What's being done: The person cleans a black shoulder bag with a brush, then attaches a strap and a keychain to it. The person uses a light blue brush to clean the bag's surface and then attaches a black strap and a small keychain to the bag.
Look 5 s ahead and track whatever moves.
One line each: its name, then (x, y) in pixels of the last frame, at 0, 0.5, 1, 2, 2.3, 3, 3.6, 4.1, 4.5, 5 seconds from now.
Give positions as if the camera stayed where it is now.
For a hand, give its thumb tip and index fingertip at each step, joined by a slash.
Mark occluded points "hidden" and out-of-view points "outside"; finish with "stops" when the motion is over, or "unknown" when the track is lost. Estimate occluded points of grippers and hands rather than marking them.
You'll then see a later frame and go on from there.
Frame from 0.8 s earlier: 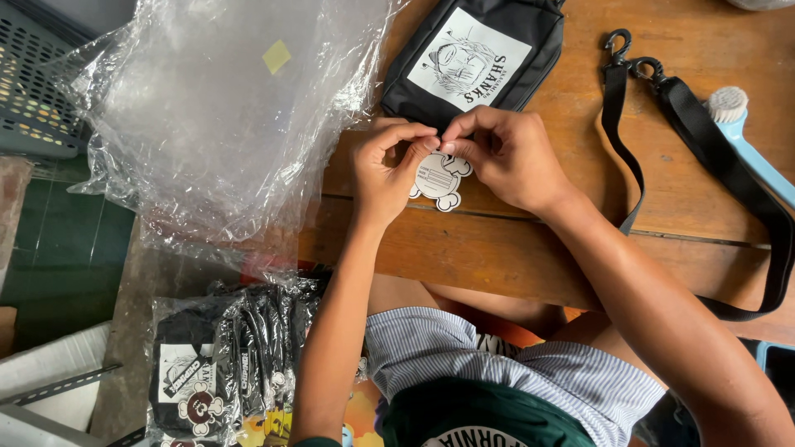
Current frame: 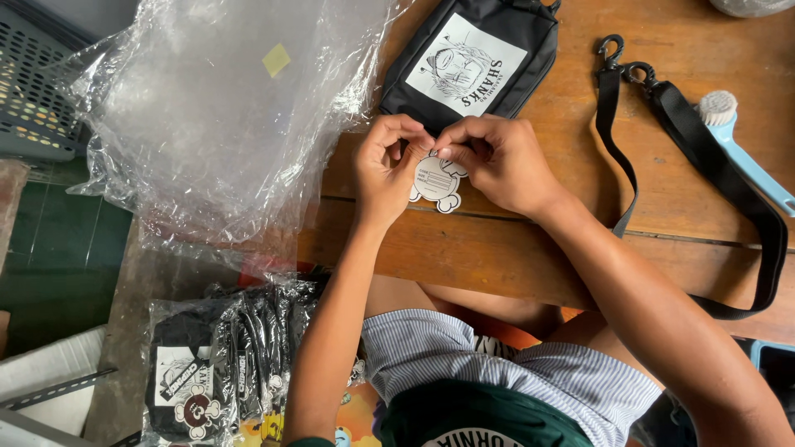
left hand: (432, 134)/(422, 130) (440, 142)/(419, 129) (436, 143)/(439, 142) (443, 150)/(438, 149) (437, 145)/(438, 150) (431, 139)/(434, 144) (432, 139)/(435, 143) (437, 144)/(439, 141) (439, 145)/(442, 143) (449, 150)/(450, 151)
right hand: (440, 149)/(436, 147) (439, 155)/(435, 149) (447, 147)/(447, 142) (442, 155)/(442, 151) (441, 158)/(444, 148) (444, 149)/(439, 146) (447, 154)/(450, 143) (450, 156)/(467, 142) (458, 150)/(471, 134) (456, 150)/(447, 125)

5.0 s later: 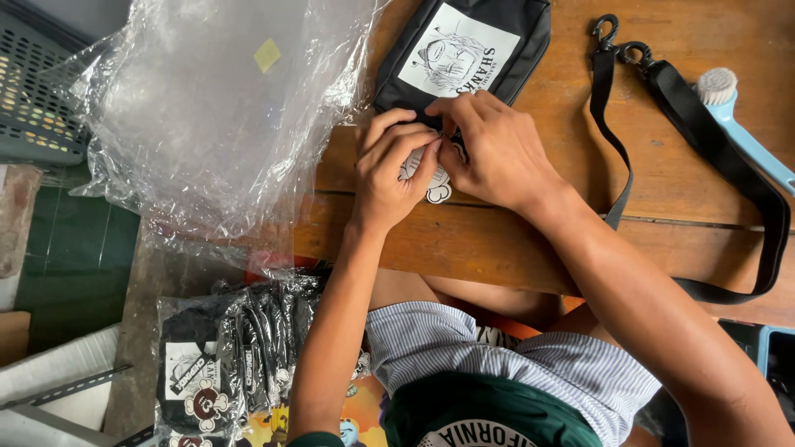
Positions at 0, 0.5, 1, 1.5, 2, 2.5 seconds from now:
left hand: (437, 140)/(438, 141) (433, 142)/(434, 140) (426, 136)/(428, 136) (425, 136)/(429, 136) (404, 149)/(407, 148) (405, 144)/(404, 137)
right hand: (446, 140)/(435, 115) (445, 140)/(449, 125) (445, 133)/(433, 132) (439, 133)/(433, 131) (470, 127)/(463, 126) (462, 120)/(456, 113)

